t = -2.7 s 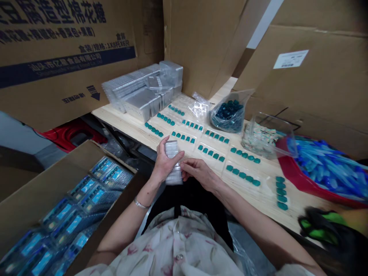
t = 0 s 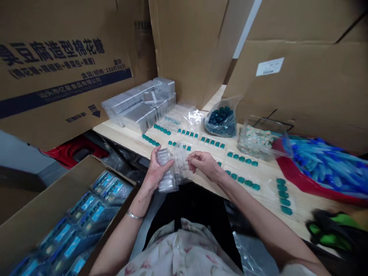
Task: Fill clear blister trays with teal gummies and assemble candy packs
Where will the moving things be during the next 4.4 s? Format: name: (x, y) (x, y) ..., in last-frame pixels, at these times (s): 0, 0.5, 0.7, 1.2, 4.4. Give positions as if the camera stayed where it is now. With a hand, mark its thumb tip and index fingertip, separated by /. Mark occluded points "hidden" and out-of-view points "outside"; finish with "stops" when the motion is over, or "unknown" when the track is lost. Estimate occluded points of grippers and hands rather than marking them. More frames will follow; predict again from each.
stack of clear blister trays: (166, 170) (166, 171) (166, 169) (167, 170) (107, 119)
empty clear blister tray: (182, 163) (195, 115) stops
left hand: (173, 160)/(161, 146) (171, 155)/(161, 146) (165, 153)/(161, 146) (171, 156)/(162, 146) (115, 121)/(111, 119)
right hand: (188, 160)/(188, 162) (199, 122)/(199, 124) (173, 161)/(175, 162) (171, 167)/(173, 171) (190, 156)/(189, 159)

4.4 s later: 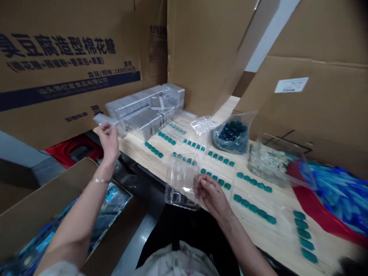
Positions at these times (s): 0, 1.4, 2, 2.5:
clear blister pack tray: (183, 182) (269, 205) (297, 218) (295, 217)
left hand: (118, 127)/(114, 125) (240, 186)/(236, 179) (274, 197)/(275, 194) (270, 197)/(270, 194)
right hand: (201, 180)/(199, 183) (315, 181)/(307, 178) (269, 172)/(260, 163) (263, 167)/(260, 161)

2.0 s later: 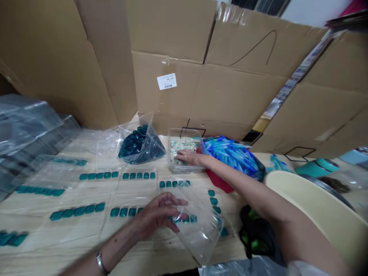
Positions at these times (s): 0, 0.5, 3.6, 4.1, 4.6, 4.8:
clear blister pack tray: (195, 225) (195, 222) (192, 158) (190, 157) (187, 160) (184, 192)
left hand: (176, 211)/(178, 204) (175, 211)/(176, 205) (174, 158)/(171, 160) (174, 158)/(172, 160) (171, 158)/(170, 160) (166, 181)/(166, 180)
right hand: (184, 166)/(176, 160) (178, 164)/(176, 159) (180, 137)/(179, 136) unknown

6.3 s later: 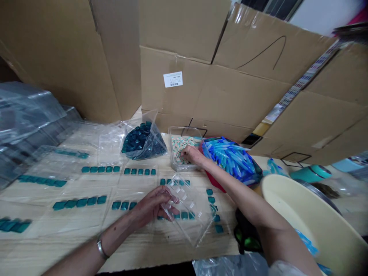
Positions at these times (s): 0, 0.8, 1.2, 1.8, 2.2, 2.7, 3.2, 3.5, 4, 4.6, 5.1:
clear blister pack tray: (189, 210) (186, 209) (187, 209) (185, 208) (185, 207) (184, 204) (176, 198) (170, 202) (170, 202) (180, 196) (183, 196)
small white-green sachet: hidden hidden hidden hidden (186, 151) (185, 152) (166, 180) (161, 194) (163, 193) (164, 191) (167, 191)
left hand: (171, 197)/(172, 196) (170, 197)/(171, 197) (169, 196)/(172, 196) (168, 196)/(171, 196) (168, 195)/(170, 195) (167, 189)/(167, 191) (159, 181)/(166, 183) (159, 185)/(163, 186) (160, 186)/(165, 189) (161, 186)/(168, 187) (165, 184)/(172, 188)
right hand: (186, 157)/(183, 158) (185, 157)/(185, 156) (187, 158)/(185, 160) (187, 156)/(188, 153) (185, 152)/(184, 149) (186, 152)/(185, 148) (167, 182)/(169, 176) (164, 192)/(163, 191) (164, 193)/(159, 197) (184, 158)/(182, 159) (186, 153)/(185, 153)

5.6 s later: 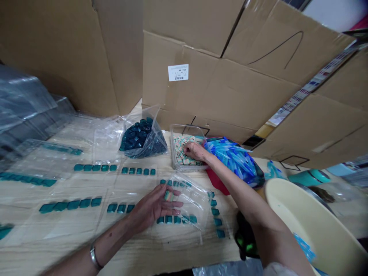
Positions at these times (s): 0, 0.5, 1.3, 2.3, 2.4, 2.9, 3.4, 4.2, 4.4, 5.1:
clear blister pack tray: (186, 201) (183, 199) (187, 211) (185, 203) (185, 202) (190, 212) (209, 242) (224, 253) (229, 257) (170, 253)
small white-green sachet: (168, 195) (167, 194) (169, 200) (168, 196) (170, 195) (174, 204) (188, 242) (203, 249) (205, 252) (143, 264)
blue candy tube: hidden hidden hidden hidden hidden (199, 194) (213, 219) (224, 228) (226, 231) (165, 226)
light blue patterned packet: hidden hidden hidden hidden hidden hidden hidden hidden (321, 230) (176, 261)
left hand: (166, 187)/(174, 191) (164, 188)/(171, 191) (167, 193)/(173, 193) (168, 190)/(173, 190) (167, 191)/(172, 191) (173, 200)/(181, 197) (191, 238)/(195, 230) (203, 246)/(209, 240) (202, 245)/(209, 243) (136, 263)/(146, 256)
right hand: (187, 153)/(187, 154) (189, 164)/(188, 159) (182, 175)/(181, 172) (229, 160)/(231, 161) (237, 169)/(236, 168) (214, 210)/(210, 200) (307, 256)/(296, 237) (324, 238)/(311, 232) (343, 244)/(331, 237) (227, 228)/(219, 221)

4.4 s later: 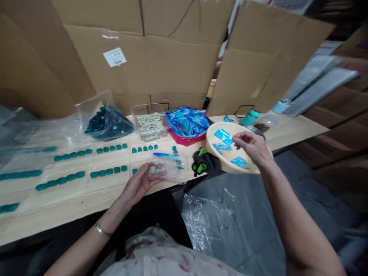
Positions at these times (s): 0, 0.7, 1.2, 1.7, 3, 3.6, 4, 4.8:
clear blister pack tray: (168, 167) (127, 173) (59, 220) outside outside outside outside outside
small white-green sachet: (153, 169) (109, 181) (30, 247) outside outside outside outside outside
blue candy tube: (166, 155) (120, 161) (48, 207) outside outside outside outside outside
light blue patterned packet: (224, 137) (131, 175) (68, 219) outside outside outside outside outside
clear tray with teal gummies: (7, 209) (7, 209) (7, 209) (7, 209) outside (22, 217) (42, 212) outside
left hand: (149, 166)/(155, 165) (104, 181)/(111, 178) (19, 252)/(30, 239) outside outside outside outside outside
right hand: (231, 139)/(230, 139) (158, 149)/(157, 149) (109, 157)/(105, 158) outside outside outside outside outside

